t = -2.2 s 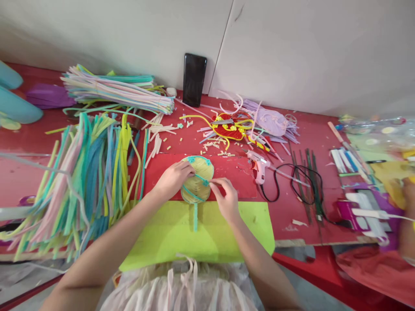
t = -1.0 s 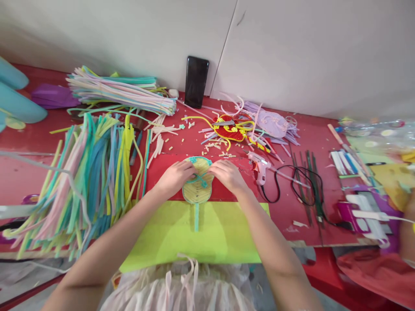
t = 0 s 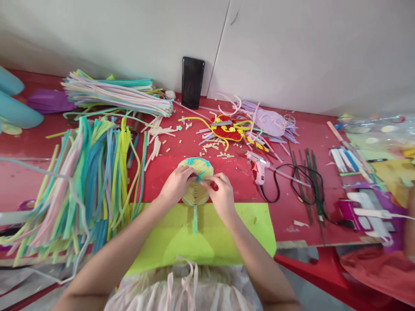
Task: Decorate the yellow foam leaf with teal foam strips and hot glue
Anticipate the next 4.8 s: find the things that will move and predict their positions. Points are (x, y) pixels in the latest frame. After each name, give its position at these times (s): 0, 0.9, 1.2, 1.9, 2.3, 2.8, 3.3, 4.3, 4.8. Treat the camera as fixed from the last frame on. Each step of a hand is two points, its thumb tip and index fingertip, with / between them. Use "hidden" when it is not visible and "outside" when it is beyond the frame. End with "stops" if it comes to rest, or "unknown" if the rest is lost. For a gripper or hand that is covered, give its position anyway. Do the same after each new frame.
left hand: (196, 177)/(197, 176) (200, 173)/(200, 176) (200, 174)/(202, 175) (202, 174)/(203, 173) (200, 173)/(203, 173) (201, 174)/(203, 174) (201, 176)/(200, 175) (181, 177)/(182, 173) (184, 181)/(188, 173)
right hand: (204, 182)/(205, 180) (205, 183)/(206, 189) (206, 185)/(207, 191) (205, 187)/(207, 185) (205, 186)/(205, 190) (206, 189)/(207, 194) (207, 189)/(206, 184) (206, 190)/(201, 185) (206, 190)/(201, 184)

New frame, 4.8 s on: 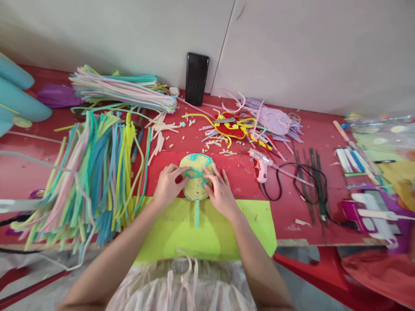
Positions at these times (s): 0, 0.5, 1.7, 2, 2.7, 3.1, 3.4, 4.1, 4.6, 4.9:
left hand: (186, 176)/(190, 169) (186, 176)/(190, 169) (189, 177)/(191, 169) (187, 175)/(189, 172) (196, 170)/(198, 172) (196, 179)/(196, 179) (196, 183)/(195, 183) (197, 177)/(196, 178) (198, 176)/(202, 172) (200, 176)/(206, 170)

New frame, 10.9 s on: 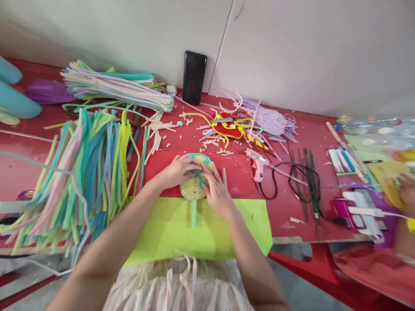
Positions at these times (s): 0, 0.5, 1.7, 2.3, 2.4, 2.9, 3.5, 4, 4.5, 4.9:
left hand: (196, 174)/(203, 170) (183, 175)/(184, 166) (188, 175)/(195, 172) (196, 175)/(198, 174) (197, 175)/(198, 174) stops
right hand: (206, 184)/(199, 176) (206, 184)/(201, 177) (205, 184)/(202, 178) (205, 184)/(206, 179) (205, 184)/(207, 181) stops

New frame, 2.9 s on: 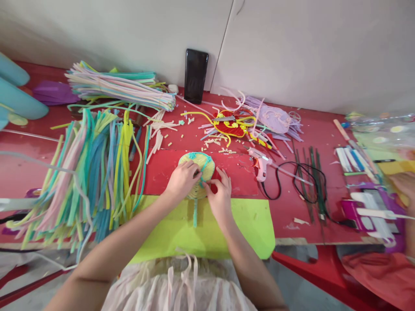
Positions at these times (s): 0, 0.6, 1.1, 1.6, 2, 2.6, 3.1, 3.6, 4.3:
left hand: (199, 172)/(199, 173) (200, 170)/(200, 173) (200, 170)/(199, 173) (200, 170)/(199, 173) (201, 173)/(199, 171) (198, 179)/(197, 177) (200, 179)/(200, 177) (198, 180)/(200, 178) (195, 180)/(199, 178)
right hand: (205, 183)/(207, 184) (206, 182)/(207, 184) (208, 181)/(209, 183) (208, 180)/(208, 182) (207, 180)/(208, 182) (206, 181)/(208, 182) (206, 181)/(208, 182) (230, 187)/(227, 186) (206, 180)/(207, 182)

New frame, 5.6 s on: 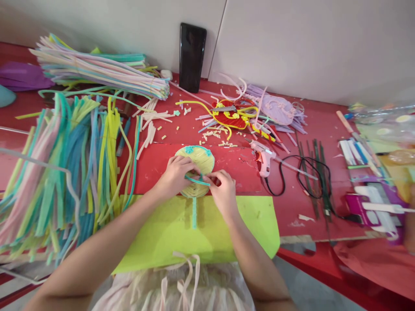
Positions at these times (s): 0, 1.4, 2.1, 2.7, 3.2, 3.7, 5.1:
teal pipe cleaner strip: (198, 181) (196, 179) (197, 175) (199, 172) stops
left hand: (199, 176)/(199, 174) (187, 180)/(189, 181) (191, 176)/(198, 177) (193, 169)/(193, 171) (195, 167)/(194, 170) (197, 166)/(198, 167) (201, 161)/(202, 162)
right hand: (205, 176)/(207, 179) (208, 191)/(204, 182) stops

